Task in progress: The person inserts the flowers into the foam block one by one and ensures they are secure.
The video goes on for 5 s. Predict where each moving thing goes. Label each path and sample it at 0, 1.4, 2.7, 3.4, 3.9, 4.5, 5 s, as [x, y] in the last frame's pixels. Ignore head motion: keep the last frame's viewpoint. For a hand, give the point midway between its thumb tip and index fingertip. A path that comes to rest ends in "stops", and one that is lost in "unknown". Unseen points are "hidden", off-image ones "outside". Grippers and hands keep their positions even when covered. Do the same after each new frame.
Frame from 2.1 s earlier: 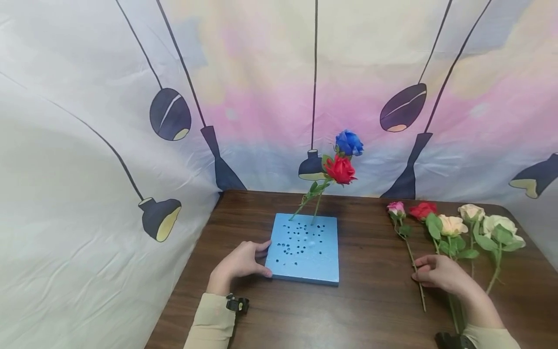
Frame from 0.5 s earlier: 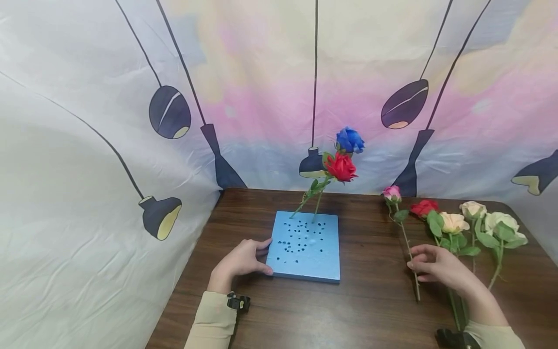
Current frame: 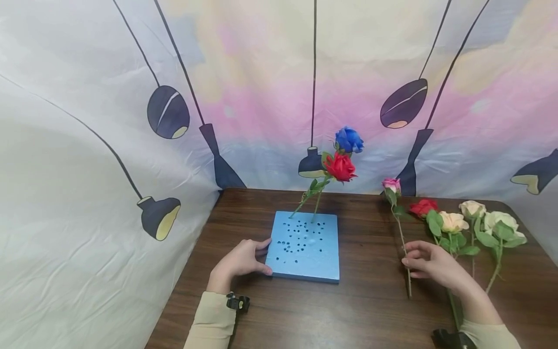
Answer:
pink rose: [400, 226] [380, 179] [350, 179] stops
right hand: [398, 255] [349, 209] [327, 205] [327, 207] [328, 204] [331, 204] [337, 205]

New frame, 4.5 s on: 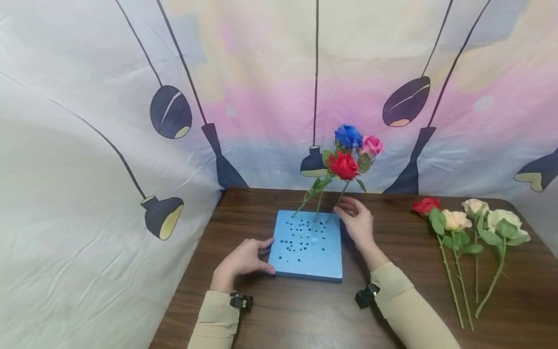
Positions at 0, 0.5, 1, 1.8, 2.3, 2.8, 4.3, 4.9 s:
right hand: [333, 203] [339, 204] [346, 204] [358, 205] [364, 205] [378, 209] [412, 217] [422, 223]

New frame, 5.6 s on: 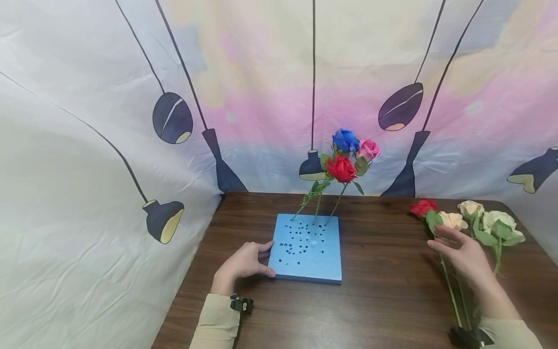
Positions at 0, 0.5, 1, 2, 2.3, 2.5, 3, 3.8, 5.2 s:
red rose with a wide bloom: [440, 254] [440, 254] [440, 254] [440, 254] [438, 252] [437, 253] [434, 253] [433, 249] [453, 193]
right hand: [426, 235] [435, 246] [440, 253] [441, 263] [438, 262] [436, 262] [433, 263] [431, 265] [437, 230]

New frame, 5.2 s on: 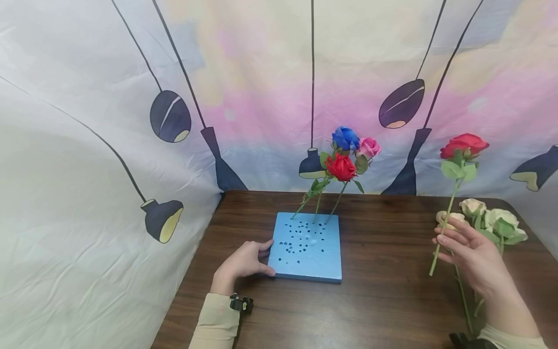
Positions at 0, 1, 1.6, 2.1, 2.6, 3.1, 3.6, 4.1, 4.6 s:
red rose with a wide bloom: [454, 192] [403, 168] [341, 177] [310, 181] [296, 182] [289, 186] [303, 183] stops
right hand: [438, 229] [366, 218] [321, 222] [295, 220] [286, 217] [283, 220] [285, 218] stops

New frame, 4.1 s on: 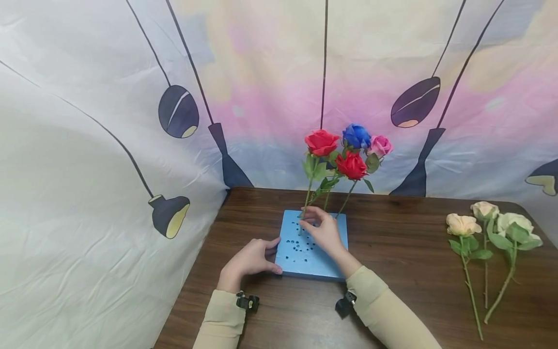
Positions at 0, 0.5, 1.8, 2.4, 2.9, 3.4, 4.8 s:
right hand: [295, 216] [296, 215] [301, 216] [306, 215] [308, 215] [312, 215] [328, 216]

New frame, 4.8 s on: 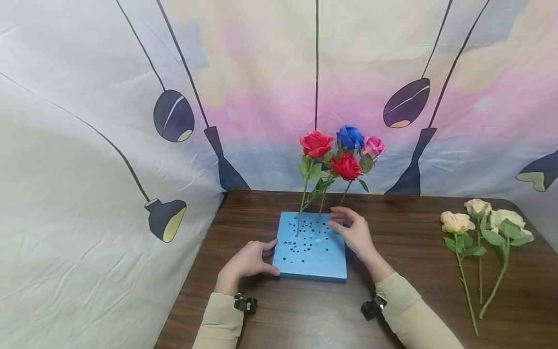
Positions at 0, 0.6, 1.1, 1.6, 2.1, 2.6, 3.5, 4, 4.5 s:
right hand: [324, 216] [337, 217] [354, 220] [368, 221] [382, 220] [397, 223] [438, 241] [458, 257] [453, 263]

